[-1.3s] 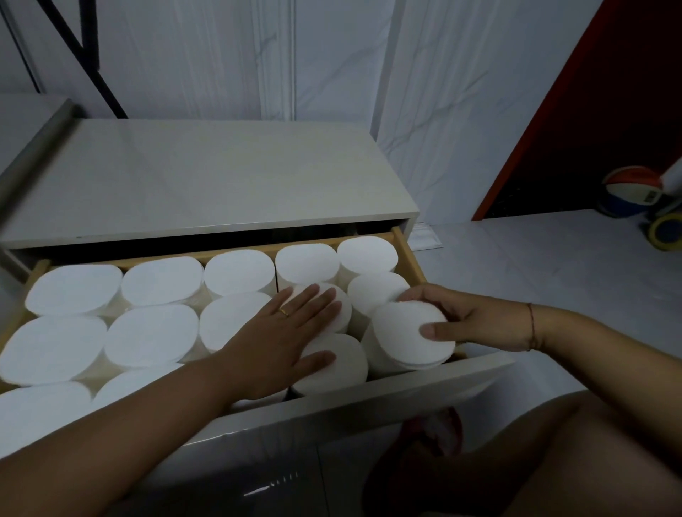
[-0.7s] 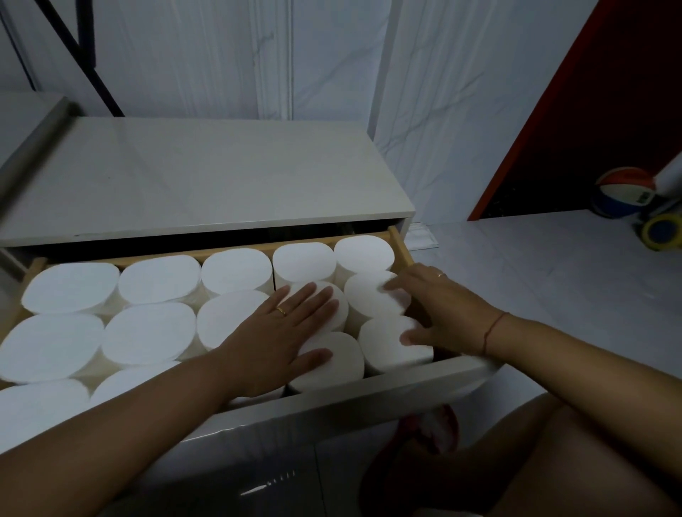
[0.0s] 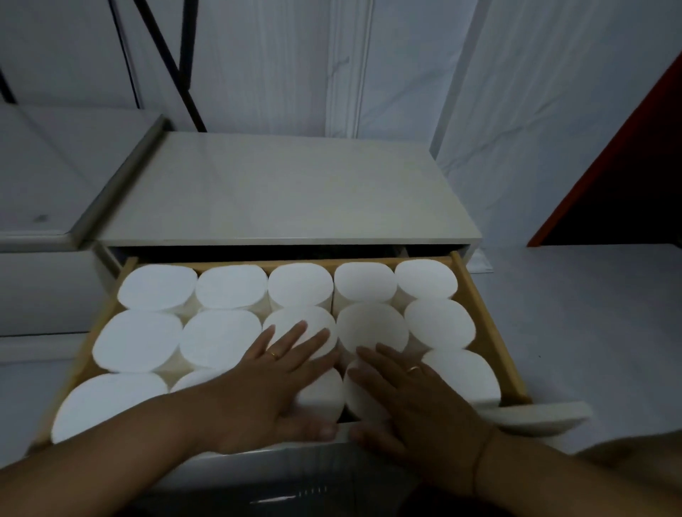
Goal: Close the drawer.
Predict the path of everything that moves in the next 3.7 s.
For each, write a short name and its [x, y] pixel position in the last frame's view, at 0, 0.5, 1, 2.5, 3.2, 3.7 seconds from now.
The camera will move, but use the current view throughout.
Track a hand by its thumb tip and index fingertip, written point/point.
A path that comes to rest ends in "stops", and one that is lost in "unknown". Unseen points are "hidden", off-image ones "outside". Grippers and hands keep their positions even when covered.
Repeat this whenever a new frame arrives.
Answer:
wooden drawer with glossy white front: [304, 439] [292, 421] [300, 354] [299, 268] stops
left hand: [330, 428]/[344, 346] [293, 438]/[302, 345] [243, 376]/[294, 314] [289, 278]/[281, 225] [271, 284]/[281, 224] [284, 277]/[286, 216]
right hand: [350, 430]/[343, 352] [340, 422]/[352, 368] [335, 354]/[332, 308] [322, 257]/[332, 223] [317, 282]/[335, 224] [319, 263]/[325, 212]

